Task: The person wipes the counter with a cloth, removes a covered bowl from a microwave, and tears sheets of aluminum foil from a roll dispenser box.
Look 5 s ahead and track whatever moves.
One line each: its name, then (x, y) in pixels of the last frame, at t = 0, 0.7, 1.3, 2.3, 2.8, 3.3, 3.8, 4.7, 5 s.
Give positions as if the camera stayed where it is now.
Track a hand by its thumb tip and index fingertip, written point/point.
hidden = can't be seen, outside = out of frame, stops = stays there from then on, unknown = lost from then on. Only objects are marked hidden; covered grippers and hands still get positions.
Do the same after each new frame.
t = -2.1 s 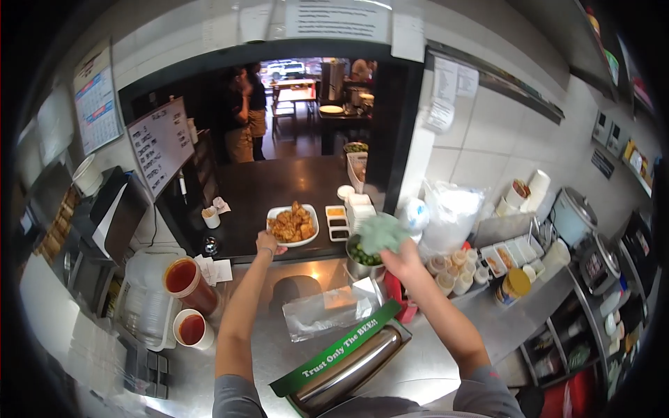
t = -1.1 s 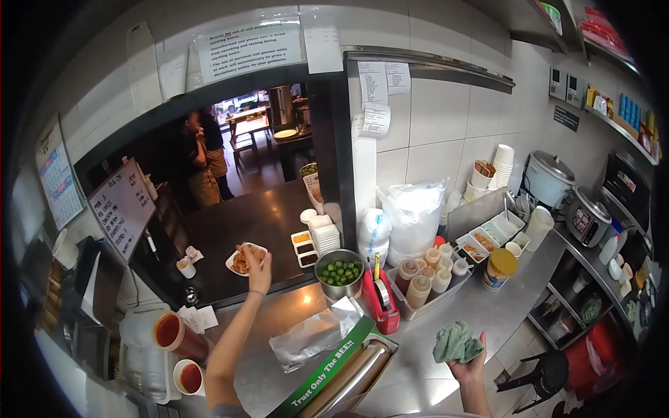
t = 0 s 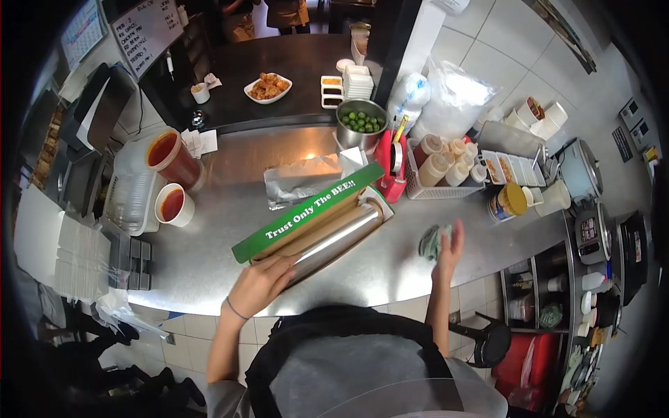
aluminum foil roll: (332, 239) (327, 241) (332, 241) (332, 240) (339, 246) (345, 250) (334, 248) (339, 251) (340, 251)
aluminum foil sheet: hidden hidden hidden hidden hidden hidden (363, 275) (349, 268) (349, 269)
left hand: (293, 274)/(296, 256) (292, 269)/(289, 269) (292, 276)/(291, 274) (290, 270)/(286, 273) (288, 275)/(285, 279) (298, 294)/(294, 297) (326, 322)/(330, 321) (297, 296)/(295, 299) (297, 295)/(295, 298)
right hand: (447, 231)/(457, 222) (378, 224)/(368, 222) (378, 220)/(379, 223) (380, 215)/(380, 211) (387, 219)/(389, 217) (399, 229)/(401, 229) (402, 261)/(390, 255) (395, 226)/(392, 237) (396, 226)/(393, 236)

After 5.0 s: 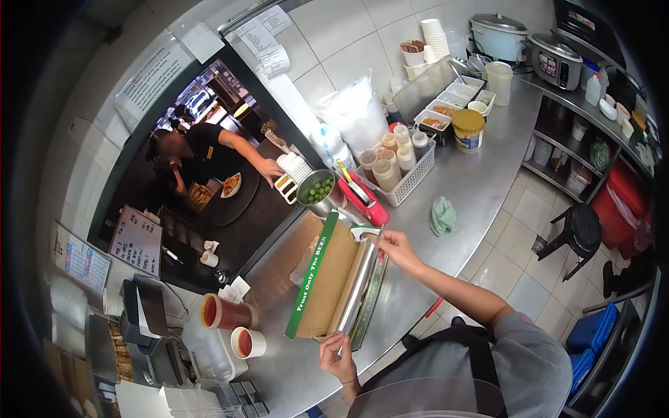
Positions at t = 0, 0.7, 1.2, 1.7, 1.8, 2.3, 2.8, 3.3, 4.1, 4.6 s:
aluminum foil sheet: (366, 293) (387, 285) (391, 291) (390, 291) (390, 291) (389, 292) (385, 303) (375, 300) (371, 298) (375, 303)
left hand: (346, 336)/(344, 338) (378, 336)/(376, 326) (364, 273)/(353, 256) (365, 273)/(353, 256) (365, 273)/(353, 256) (359, 301)/(349, 280) (371, 353)/(352, 330) (353, 340)/(342, 330) (346, 339)/(345, 333) (352, 338)/(350, 334)
right hand: (374, 238)/(379, 247) (412, 256)/(414, 261) (416, 265)/(411, 265) (416, 267)/(412, 266) (415, 268)/(412, 266) (415, 264)/(411, 264) (401, 250)/(398, 255) (384, 248)/(383, 246) (381, 247)/(379, 243) (393, 248)/(390, 244)

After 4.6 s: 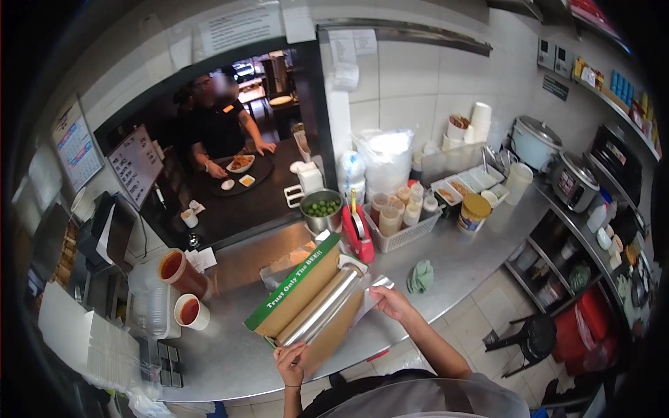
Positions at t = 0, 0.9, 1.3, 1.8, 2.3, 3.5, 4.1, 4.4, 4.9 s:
left hand: (304, 350)/(304, 346) (339, 298)/(340, 276) (339, 297)/(339, 276) (340, 297)/(339, 275) (339, 297)/(338, 275) (339, 297)/(344, 280) stops
right hand: (374, 286)/(371, 282) (379, 304)/(373, 303) (378, 306)/(374, 305) (380, 308)/(370, 307) (365, 321)/(366, 321) (369, 325)/(367, 322) (363, 333)/(362, 332) stops

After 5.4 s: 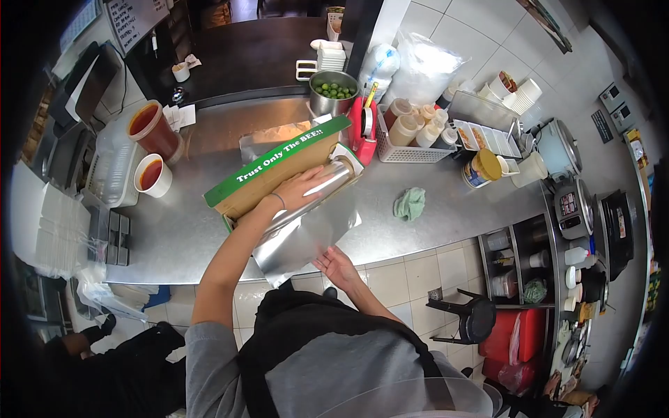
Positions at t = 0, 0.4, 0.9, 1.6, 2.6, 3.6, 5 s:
aluminum foil sheet: (307, 238) (307, 238) (308, 239) (307, 240) (311, 243) (352, 251) (292, 135)
left hand: (320, 192)/(332, 174) (320, 191)/(332, 175) (320, 192)/(333, 175) (320, 191)/(332, 174) (320, 192)/(332, 174) (330, 228)/(333, 197) (254, 150)/(249, 145)
right hand: (328, 247)/(326, 245) (319, 255)/(325, 257) (319, 255)/(322, 256) (312, 262)/(317, 262) (312, 266)/(315, 268) (368, 273)/(375, 257) (299, 76)/(300, 63)

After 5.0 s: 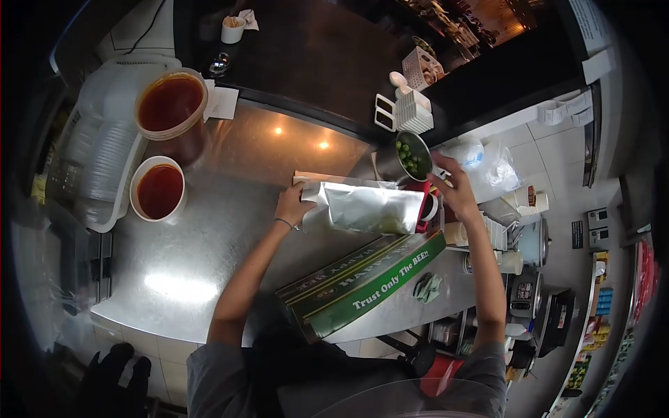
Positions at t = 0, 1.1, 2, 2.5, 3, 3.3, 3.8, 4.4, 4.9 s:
aluminum foil sheet: (368, 208) (335, 205) (338, 209) (336, 210) (337, 209) (354, 219) stops
left hand: (315, 203)/(306, 191) (289, 182)/(295, 172) (298, 187)/(296, 183) (300, 187)/(298, 181) (291, 197)/(290, 192) (263, 221)/(258, 206) (352, 343)/(354, 329) (334, 332)/(330, 327) (335, 339)/(335, 339)
right hand: (430, 174)/(433, 153) (318, 182)/(317, 175) (321, 192)/(320, 185) (337, 198)/(333, 194) (331, 191)/(310, 168) (374, 205)/(362, 170) (419, 277)/(409, 273) (412, 265)/(411, 265) (428, 275)/(427, 270)

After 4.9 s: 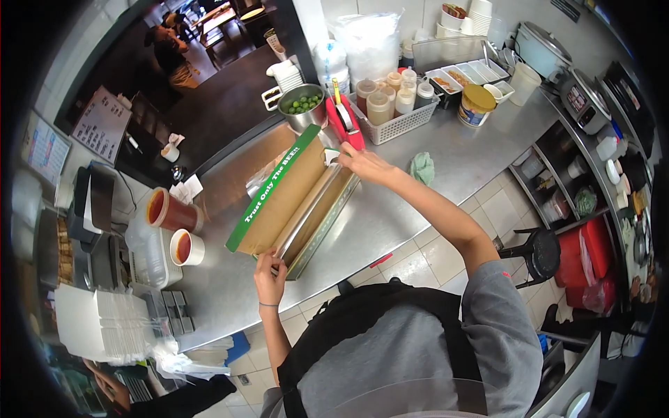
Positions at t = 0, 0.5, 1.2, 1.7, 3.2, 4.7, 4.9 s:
left hand: (281, 261)/(277, 261) (278, 262)/(279, 265) (282, 269)/(282, 271) (312, 284)/(309, 287) (313, 208)/(309, 191) (312, 219)/(301, 188) (314, 222)/(302, 191)
right hand: (350, 161)/(344, 158) (356, 157)/(350, 150) (372, 164)/(370, 159) (385, 178)/(384, 167) (375, 188)/(370, 186) (351, 165)/(345, 162) (362, 173)/(356, 169)

